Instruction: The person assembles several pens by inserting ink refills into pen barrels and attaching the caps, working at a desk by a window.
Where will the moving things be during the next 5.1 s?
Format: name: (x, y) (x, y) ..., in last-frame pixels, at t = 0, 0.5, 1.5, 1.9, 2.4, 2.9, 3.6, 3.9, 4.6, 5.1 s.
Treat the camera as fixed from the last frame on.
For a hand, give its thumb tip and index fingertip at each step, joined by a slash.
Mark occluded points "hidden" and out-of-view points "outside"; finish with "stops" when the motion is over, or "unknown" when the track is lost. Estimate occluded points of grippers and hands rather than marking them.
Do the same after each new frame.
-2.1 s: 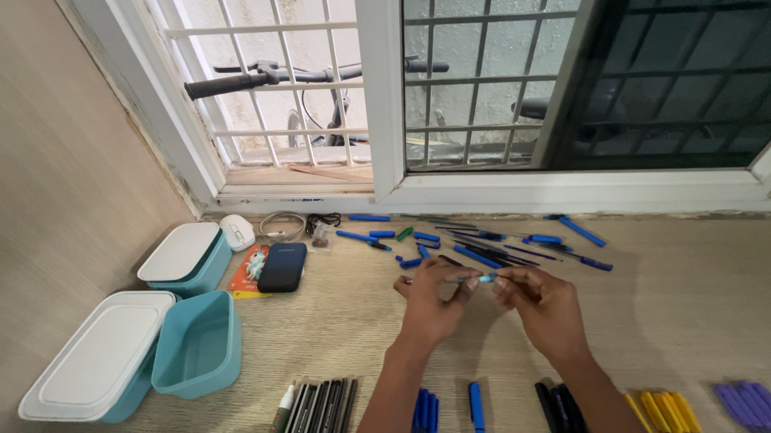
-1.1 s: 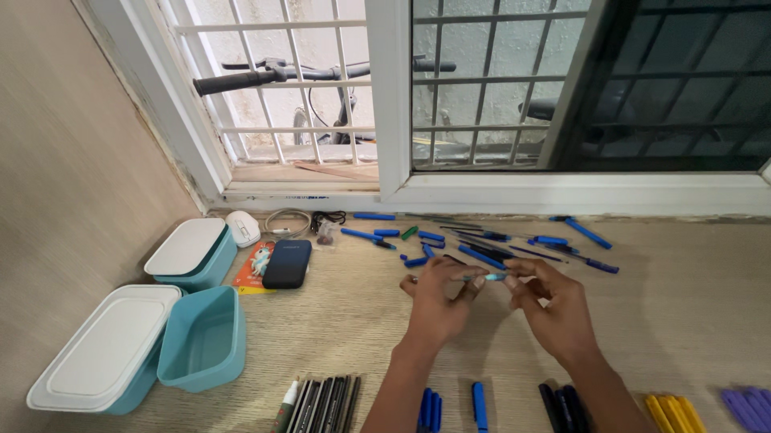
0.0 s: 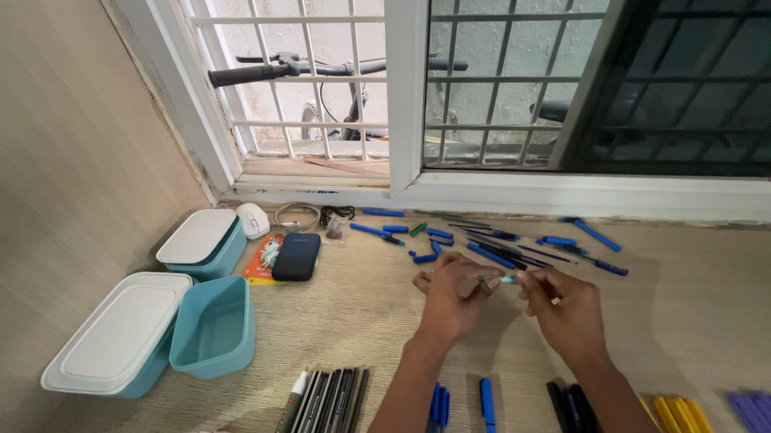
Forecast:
light blue patterned pen: (498, 280) (498, 278) (501, 307) (401, 343) (322, 400) (299, 401) (295, 432) (295, 426) (293, 414) (293, 414)
left hand: (502, 283)/(505, 274) (495, 288)/(500, 273) (484, 297)/(468, 274) (379, 335)/(368, 305) (303, 379)/(290, 352) (270, 381)/(277, 361) (287, 384)/(291, 358) (341, 360)/(332, 327) (423, 369)/(419, 348) (424, 382)/(421, 372)
right hand: (523, 280)/(521, 285) (518, 285)/(519, 267) (552, 380)/(553, 355) outside/(423, 403) outside/(302, 407) outside/(275, 425) outside/(296, 426) (331, 390)/(339, 380) (510, 350)/(514, 344) (486, 402)/(484, 390)

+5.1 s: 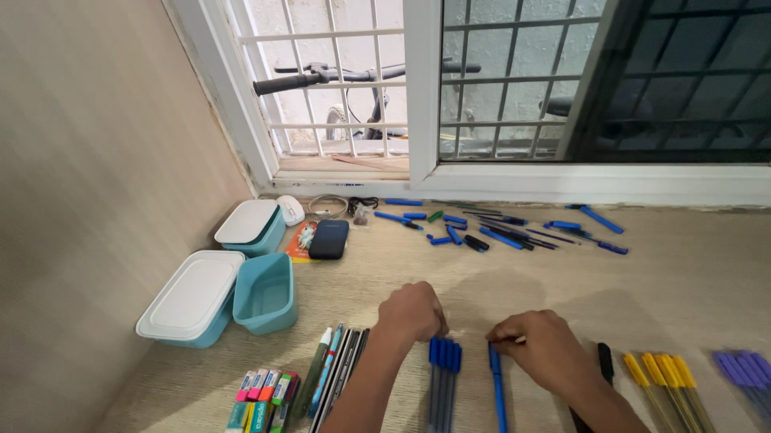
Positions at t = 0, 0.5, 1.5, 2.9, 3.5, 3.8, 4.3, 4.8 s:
black capped pen: (606, 364) (606, 364) (606, 364) (608, 386) (597, 403) (600, 398) (607, 399) hidden
left hand: (440, 332)/(437, 325) (450, 257)/(450, 256) (492, 238)/(483, 217) (523, 360)/(525, 287) (534, 367)/(552, 315) (545, 371)/(560, 324) (546, 345)/(556, 300) (490, 251)/(484, 235)
right hand: (492, 345)/(491, 338) (520, 307)/(519, 303) (533, 250)/(537, 241) (617, 385)/(611, 355) (606, 380)/(595, 353) (605, 374)/(594, 352) (614, 325)/(595, 313) (572, 248)/(567, 243)

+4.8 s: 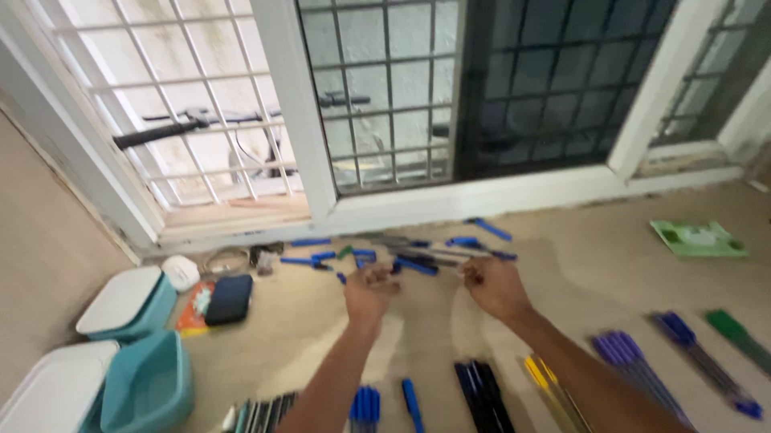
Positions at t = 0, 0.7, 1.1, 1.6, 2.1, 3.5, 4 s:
blue pen barrel: (416, 266) (411, 266) (406, 262) (386, 265) (346, 270) (368, 270) (367, 269)
left hand: (397, 287)/(389, 271) (393, 273)/(384, 258) (390, 272)/(383, 259) (388, 270)/(393, 270) (349, 262)/(348, 259) (374, 269)/(374, 265) (373, 265)/(373, 264)
right hand: (468, 273)/(463, 269) (424, 274)/(431, 264) (422, 272)/(428, 267) (403, 287)/(411, 287) (438, 267)/(447, 279) (468, 259)/(465, 256) (459, 262)/(461, 257)

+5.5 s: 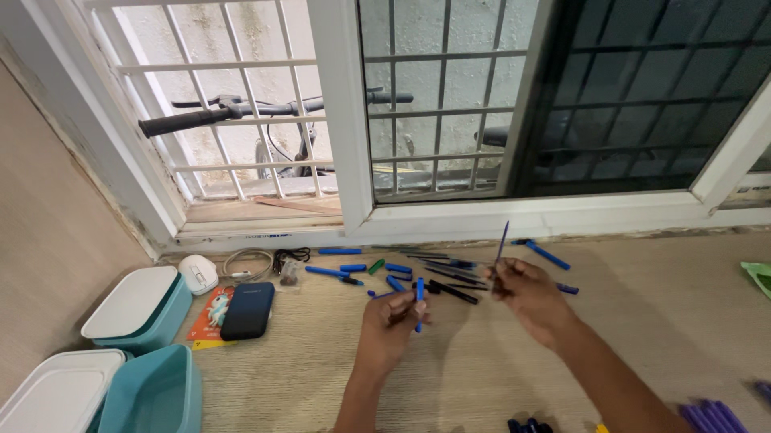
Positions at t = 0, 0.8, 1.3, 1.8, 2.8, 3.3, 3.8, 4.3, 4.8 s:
blue pen barrel: (419, 303) (405, 294) (421, 297) (422, 299) (398, 292) (402, 298) (423, 318) stops
blue ink refill: (500, 250) (478, 281) (473, 256) (442, 262) (385, 259) (395, 261) (435, 285) (453, 295) (457, 300)
dark pen tip section: hidden (418, 313) (418, 313) (418, 313) (418, 313) (454, 299) (480, 282) stops
left hand: (425, 302)/(430, 297) (410, 293)/(414, 285) (427, 308)/(429, 298) (429, 308)/(431, 301) (405, 292)/(401, 285) (409, 293)/(407, 285) (430, 319)/(429, 306) (428, 319)/(436, 306) (432, 320)/(436, 308)
right hand: (497, 265)/(489, 272) (468, 286)/(468, 287) (457, 269)/(462, 265) (431, 278)/(437, 273) (449, 311)/(448, 301) (450, 304)/(446, 269) (477, 281)/(480, 270) (488, 278)/(491, 271) (493, 277)/(493, 268)

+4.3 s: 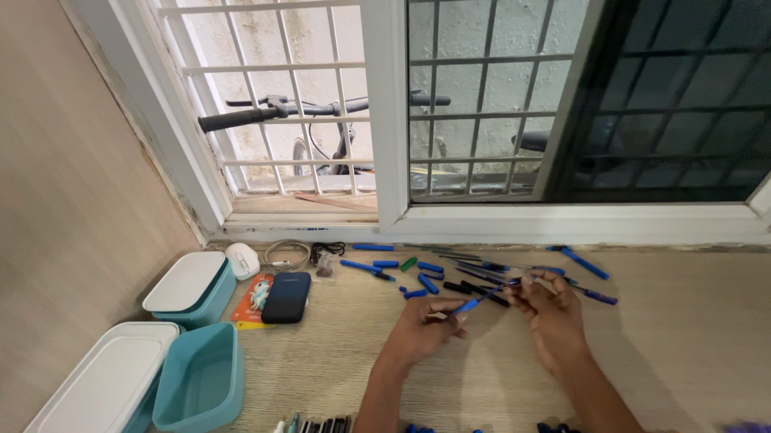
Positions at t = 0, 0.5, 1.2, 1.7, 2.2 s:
dark pen tip section: (516, 283) (517, 283) (515, 289) (495, 298) (502, 300)
right hand: (525, 281)/(527, 275) (530, 281)/(530, 272) (527, 288)/(528, 277) (509, 295)/(509, 284) (509, 302)/(505, 290)

